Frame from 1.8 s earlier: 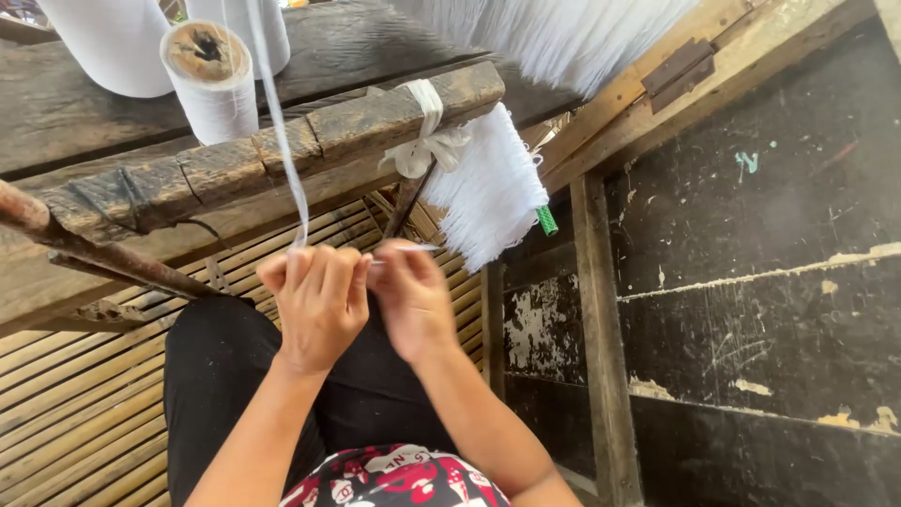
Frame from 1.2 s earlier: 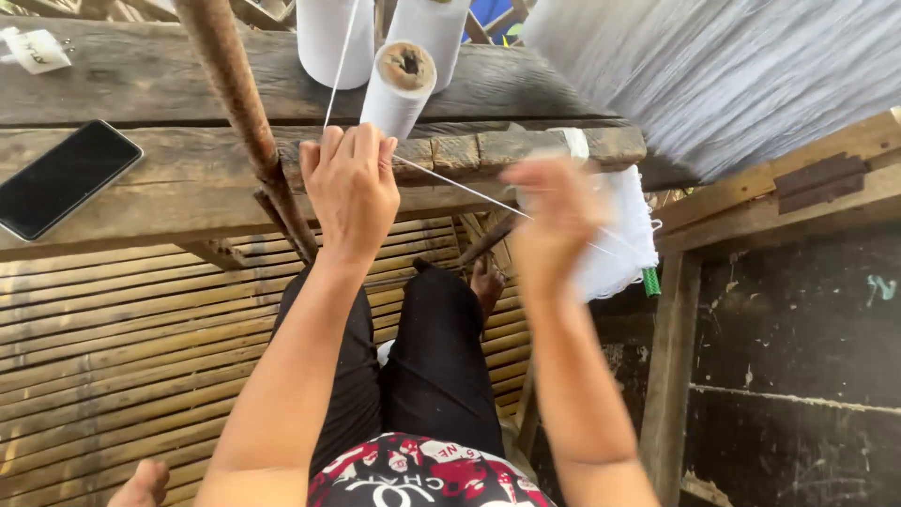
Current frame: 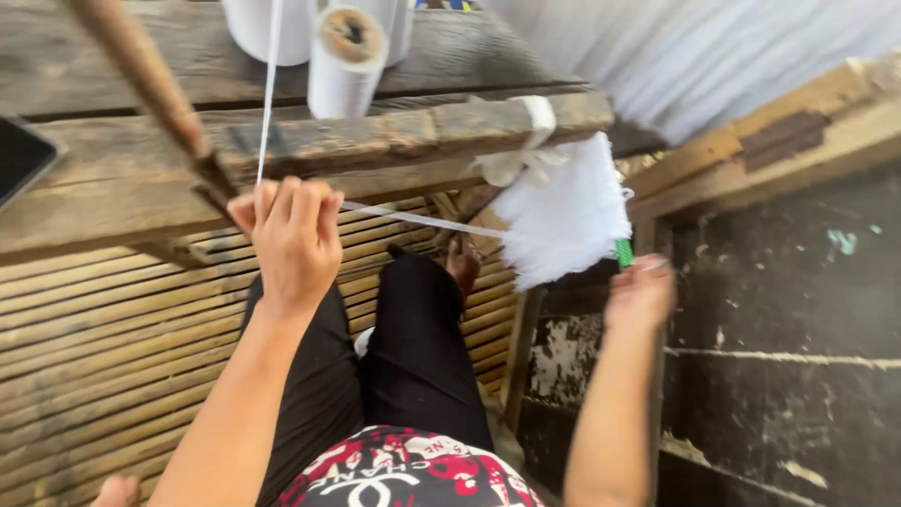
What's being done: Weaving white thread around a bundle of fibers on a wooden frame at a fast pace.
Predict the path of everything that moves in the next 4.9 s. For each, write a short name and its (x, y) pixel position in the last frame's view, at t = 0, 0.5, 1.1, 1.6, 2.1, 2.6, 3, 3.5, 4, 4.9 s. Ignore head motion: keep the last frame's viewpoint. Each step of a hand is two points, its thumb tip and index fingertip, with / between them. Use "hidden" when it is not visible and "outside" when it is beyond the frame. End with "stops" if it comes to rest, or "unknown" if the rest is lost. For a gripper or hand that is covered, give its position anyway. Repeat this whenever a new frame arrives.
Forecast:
white thread strand: (359, 207) (360, 141) (370, 232) (351, 128) (387, 244) (350, 137) (284, 161) (375, 228) (343, 129) (387, 152)
left hand: (336, 196)/(328, 205) (354, 123)/(341, 145) (357, 220)/(352, 233) (338, 109)/(327, 133) (378, 232)/(368, 245) (342, 109)/(328, 133) (366, 178)/(358, 189) (350, 217)/(348, 230) (337, 98)/(321, 128) (353, 129)/(342, 142)
right hand: (636, 264)/(651, 262) (418, 205)/(405, 205) (570, 269)/(578, 284) (407, 199)/(402, 193) (528, 272)/(539, 274) (417, 185)/(408, 186) (385, 213)/(370, 194) (586, 268)/(598, 276) (422, 180)/(409, 193) (618, 179)/(610, 183)

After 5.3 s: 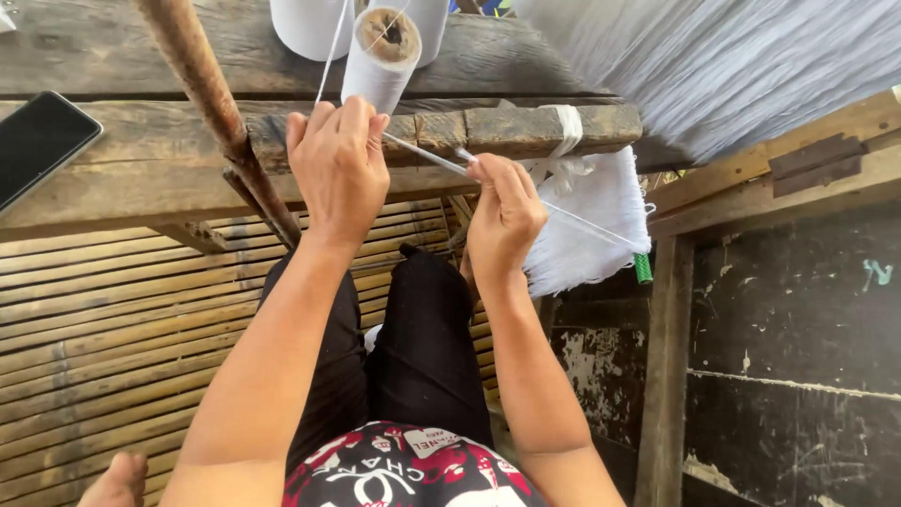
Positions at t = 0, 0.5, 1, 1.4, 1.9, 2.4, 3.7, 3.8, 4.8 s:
white thread strand: (415, 149) (409, 161) (394, 142) (371, 170) (440, 199) (392, 154) (357, 235) (393, 253) (369, 229)
left hand: (384, 112)/(368, 132) (391, 123)/(373, 142) (387, 118)/(366, 136) (436, 209)/(427, 220) (345, 161)/(339, 180) (385, 143)/(375, 162) (415, 256)/(406, 269) (383, 243)/(375, 256) (357, 223)/(352, 227)
right hand: (481, 160)/(465, 162) (443, 184)/(431, 186) (418, 210)/(415, 206) (436, 214)/(429, 199) (793, 245)/(755, 243) (381, 221)/(374, 206) (500, 277)/(497, 281) (572, 296)/(573, 303) (661, 287)/(648, 299)

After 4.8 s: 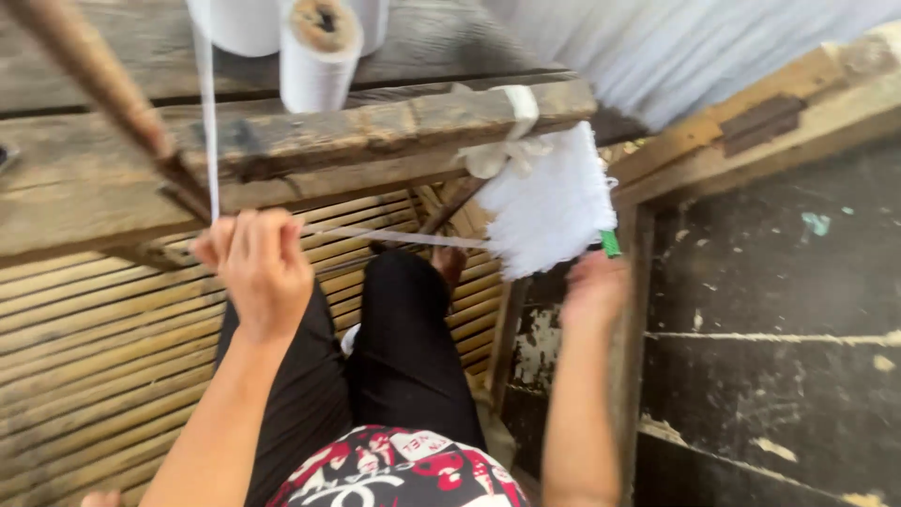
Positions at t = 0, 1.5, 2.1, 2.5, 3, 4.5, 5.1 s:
white thread strand: (313, 230) (364, 165) (376, 147) (366, 241) (364, 163) (345, 168) (324, 166)
left hand: (293, 226)/(291, 230) (373, 194)/(358, 210) (333, 113)/(322, 132) (359, 221)/(351, 226) (325, 142)/(326, 158) (313, 138)/(313, 160) (289, 139)/(291, 161)
right hand: (610, 257)/(598, 270) (371, 189)/(358, 185) (450, 155)/(427, 156) (379, 235)/(373, 210) (460, 177)/(455, 143) (448, 210)/(438, 216) (437, 180)/(434, 180)

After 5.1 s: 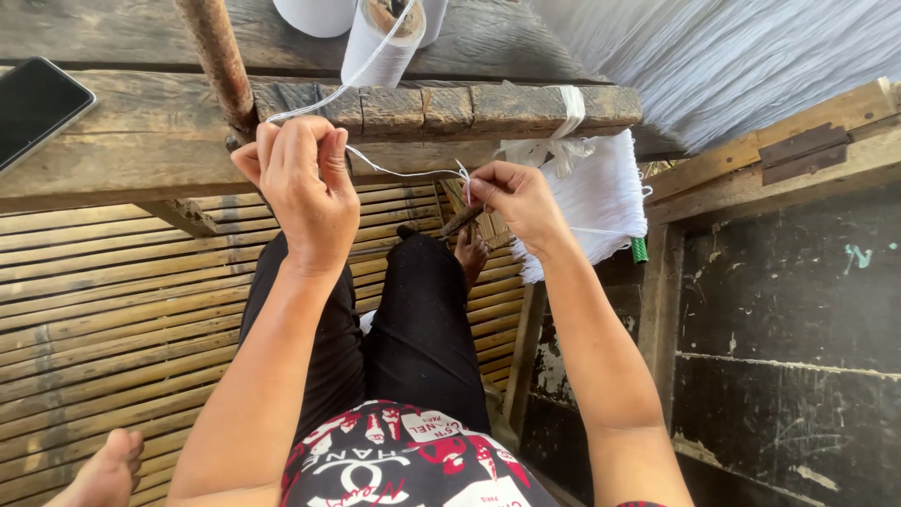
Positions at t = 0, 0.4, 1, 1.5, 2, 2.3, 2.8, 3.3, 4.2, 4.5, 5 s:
white thread strand: (363, 158) (406, 121) (440, 146) (399, 132) (381, 166) (389, 133) (359, 98) (374, 215) (391, 112) (418, 139) (387, 222)
left hand: (337, 126)/(334, 148) (459, 188)/(442, 176) (469, 193)/(456, 199) (429, 185)/(417, 193) (367, 155)/(353, 169) (353, 110)/(347, 137) (387, 130)/(378, 154) (435, 253)/(428, 260) (379, 89)/(370, 112) (395, 136)/(392, 162) (373, 206)/(370, 223)
right hand: (469, 184)/(465, 184) (484, 171)/(478, 173) (466, 191)/(462, 199) (447, 195)/(442, 202) (449, 189)/(447, 199) (456, 162)/(453, 158) (390, 238)/(378, 230) (510, 262)/(514, 266) (443, 187)/(429, 196) (405, 185)/(393, 164) (600, 293)/(611, 299)

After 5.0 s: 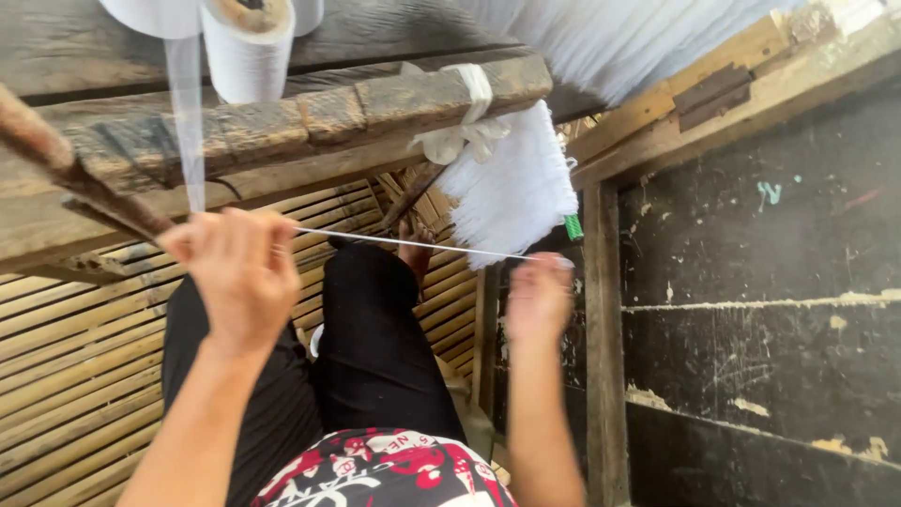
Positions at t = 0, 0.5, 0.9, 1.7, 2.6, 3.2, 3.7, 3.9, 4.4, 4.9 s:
white thread strand: (307, 230) (298, 125) (278, 110) (349, 182) (337, 187) (310, 132) (286, 181) (356, 212) (461, 154) (497, 162)
left hand: (282, 219)/(282, 238) (250, 85)/(244, 116) (240, 89)/(235, 112) (217, 151)/(216, 177) (402, 228)/(392, 251) (263, 91)/(257, 122) (362, 210)/(361, 228) (421, 260)/(406, 270) (544, 232)/(533, 220) (557, 209)/(550, 210)
right hand: (541, 256)/(552, 260) (366, 149)/(348, 158) (317, 202)/(305, 201) (699, 172)/(687, 171) (433, 221)/(431, 231) (387, 145)/(357, 167) (370, 208)/(364, 199) (427, 259)/(421, 261) (521, 308)/(516, 299) (614, 260)/(616, 239)

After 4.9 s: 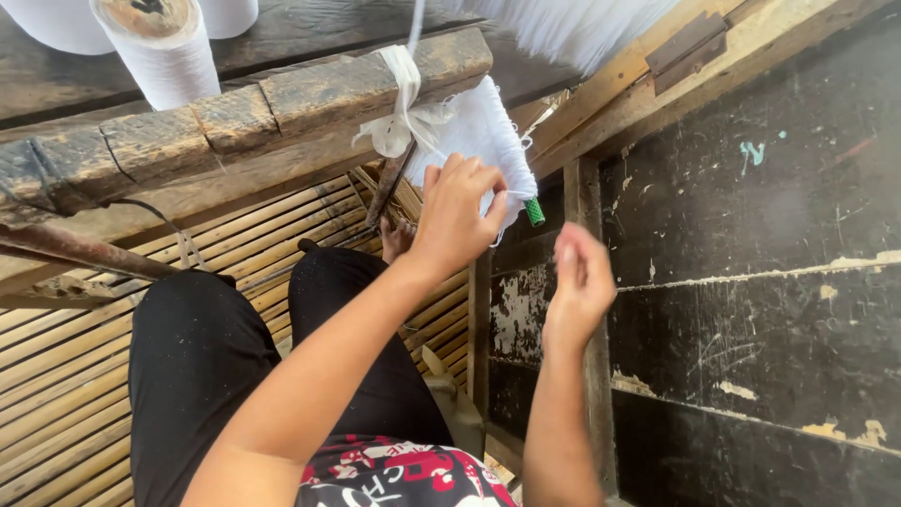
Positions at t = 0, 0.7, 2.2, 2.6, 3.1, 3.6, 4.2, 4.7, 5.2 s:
white thread strand: (436, 152) (396, 213) (371, 235) (424, 221) (319, 157) (330, 188) (263, 247) (211, 141) (179, 109)
left hand: (507, 196)/(499, 198) (373, 217)/(367, 214) (366, 226)/(364, 232) (418, 240)/(416, 248) (397, 161)/(380, 160) (390, 236)/(406, 203) (138, 253)/(142, 273) (142, 105)/(145, 133) (138, 104)/(132, 133)
right hand: (570, 245)/(570, 223) (513, 237)/(508, 229) (390, 229)/(386, 219) (332, 254)/(328, 263) (304, 291)/(297, 284) (408, 253)/(394, 242) (573, 200)/(575, 195) (287, 157)/(280, 163) (292, 189)/(288, 193)

